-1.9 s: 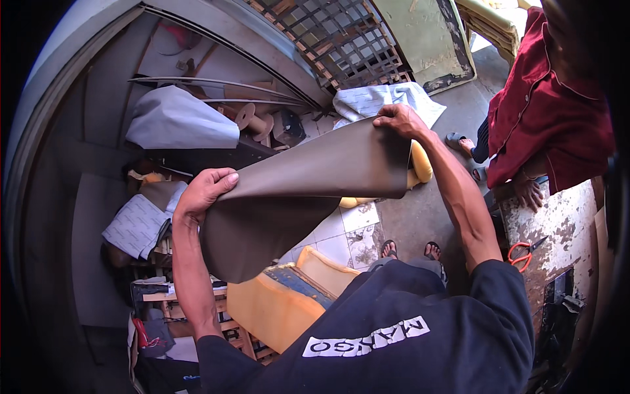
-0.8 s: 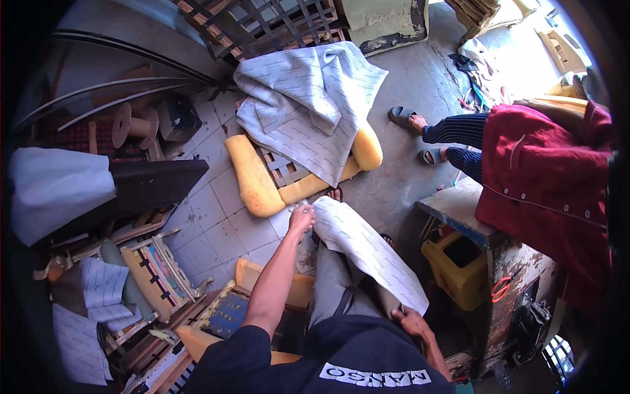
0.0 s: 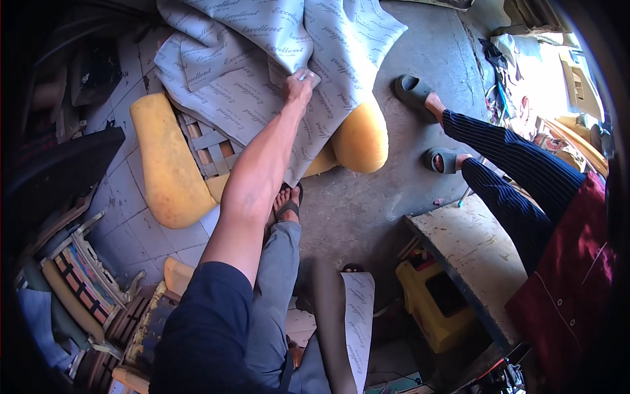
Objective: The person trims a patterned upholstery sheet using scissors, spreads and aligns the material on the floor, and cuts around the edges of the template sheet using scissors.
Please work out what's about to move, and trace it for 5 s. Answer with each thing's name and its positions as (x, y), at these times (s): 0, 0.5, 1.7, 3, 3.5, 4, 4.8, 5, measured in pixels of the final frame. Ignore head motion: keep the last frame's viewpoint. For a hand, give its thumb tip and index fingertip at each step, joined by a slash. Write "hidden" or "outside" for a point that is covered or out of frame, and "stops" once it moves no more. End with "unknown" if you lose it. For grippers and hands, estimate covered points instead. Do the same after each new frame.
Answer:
brown vinyl template sheet with rounded corner and printed white backing: (346, 325) (381, 327) (366, 363) (355, 297) (379, 317) (393, 281) (293, 328) (292, 277)
rectangular brown vinyl sheet with printed white backing: (271, 34) (356, 368) (296, 318) (284, 213) (306, 232) (282, 235) stops
left hand: (318, 73)/(309, 66) (326, 371)/(328, 363) (302, 330)/(296, 318) (310, 247)/(298, 235) (288, 250)/(282, 239) (307, 278)/(290, 260) (212, 328)/(207, 323) (242, 304)/(240, 301)
right hand: outside outside/(379, 386) outside/(376, 388) (392, 355)/(393, 346) (415, 354)/(426, 340) (382, 287)/(385, 271) (426, 307)/(423, 299) (398, 273)/(393, 270)

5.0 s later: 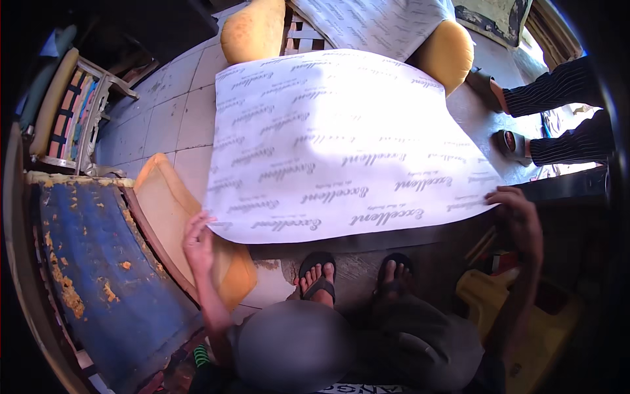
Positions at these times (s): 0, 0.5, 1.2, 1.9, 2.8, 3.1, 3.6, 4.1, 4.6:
brown vinyl template sheet with rounded corner and printed white backing: (345, 153) (348, 173) (310, 184) (299, 150) (180, 80) (400, 118) (359, 187) (356, 184) (347, 183)
left hand: (211, 224)/(213, 215) (252, 224)/(240, 222) (181, 144)/(182, 136) (251, 231)/(227, 188) (259, 178)/(232, 156) (157, 93)/(162, 85) (283, 146)/(273, 126) (264, 200)/(250, 198) (246, 190)/(240, 193)
right hand: (501, 210)/(495, 201) (447, 209)/(456, 198) (422, 223)/(431, 213) (225, 2)/(198, 0) unknown

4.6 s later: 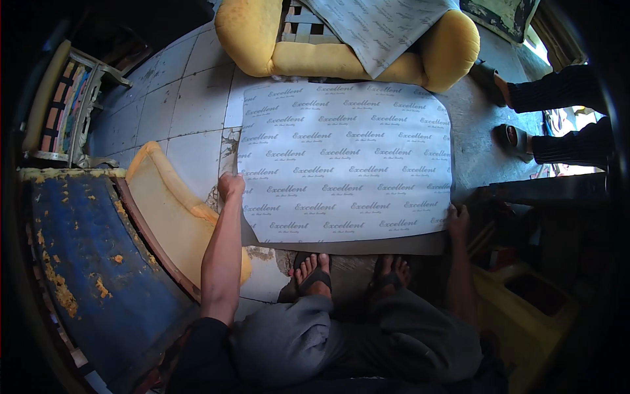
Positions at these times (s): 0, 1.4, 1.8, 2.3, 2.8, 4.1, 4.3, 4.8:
left hand: (239, 173)/(234, 176) (250, 194)/(247, 196) (248, 198)/(244, 202) (243, 202)/(241, 204) (245, 201)/(241, 205) (235, 217)/(230, 207) (233, 218)/(231, 212) (253, 208)/(244, 203)
right hand: (452, 203)/(456, 203) (437, 223)/(442, 220) (437, 222)/(442, 220) (438, 222)/(443, 218) (440, 221)/(445, 220) (451, 215)/(467, 210) (453, 211)/(465, 208) (455, 213)/(470, 213)

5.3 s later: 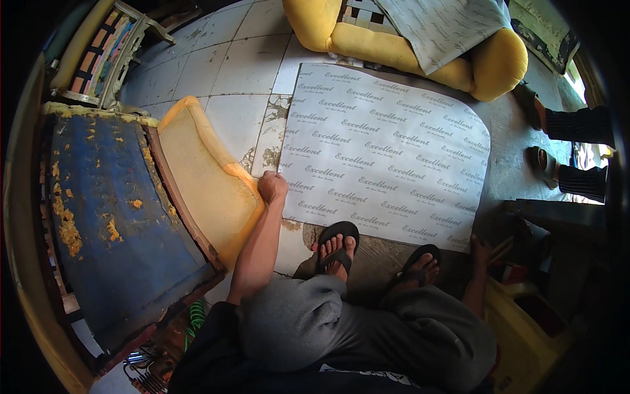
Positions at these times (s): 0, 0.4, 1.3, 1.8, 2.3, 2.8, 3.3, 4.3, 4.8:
brown vinyl template sheet with rounded corner and printed white backing: (382, 155) (386, 159) (392, 161) (385, 163) (385, 161) (383, 159) (384, 158) (385, 162) (405, 153)
left hand: (280, 171)/(275, 174) (278, 170)/(273, 175) (357, 133)/(354, 124) (279, 171)/(267, 170) (278, 168)/(269, 168) (275, 169)/(270, 170) (275, 169)/(270, 169) (276, 168)/(273, 169) (338, 116)/(335, 112)
right hand: (472, 232)/(482, 237) (468, 235)/(476, 240) (463, 243)/(471, 243) (459, 242)/(464, 245) (459, 245)/(465, 246) (462, 241)/(466, 243) (464, 241)/(467, 244) (465, 240)/(468, 243) (557, 312)/(564, 305)

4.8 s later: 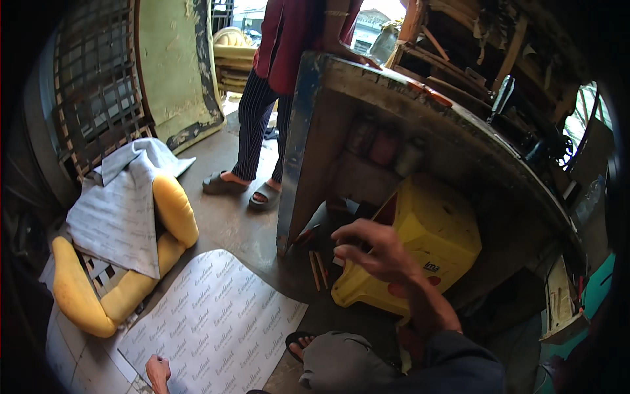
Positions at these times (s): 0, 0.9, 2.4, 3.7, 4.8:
orange-handled scissors: (433, 96) (448, 213) (338, 315) (332, 313) (321, 314)
left hand: (164, 360)/(161, 359) (279, 320)/(271, 306) (305, 311)/(300, 307) (306, 313)/(305, 306) (299, 310)/(297, 306)
right hand: (349, 248)/(345, 238) (429, 244)/(424, 209) (330, 317)/(339, 316) (323, 314)/(333, 310) (313, 315)/(324, 313)

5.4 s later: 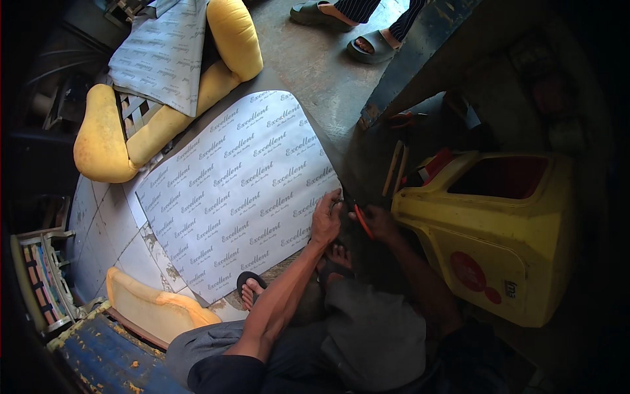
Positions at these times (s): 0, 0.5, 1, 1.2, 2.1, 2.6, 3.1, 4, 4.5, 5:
rectangular brown vinyl sheet with printed white backing: (212, 113) (208, 116) (208, 116) (207, 117) (205, 120) (205, 121) (204, 121) (201, 124) (196, 127) (194, 128)
orange-handled scissors: (359, 216) (351, 207) (346, 200) (344, 198) (337, 182) (334, 173) (327, 163) (321, 148) (317, 141) (316, 135)
left hand: (337, 202)/(338, 192) (323, 194)/(321, 193) (314, 193)/(313, 191) (312, 193)/(311, 192) (305, 195)/(308, 188) (304, 196)/(309, 189) (304, 198)/(308, 190) stops
right hand: (351, 214)/(366, 216) (343, 206)/(359, 210) (337, 198)/(352, 203) (335, 194)/(350, 202) (327, 177)/(342, 189) (323, 170)/(338, 181) (317, 159)/(331, 170) (311, 145)/(327, 158) (306, 138)/(324, 150) (305, 132)/(320, 144)

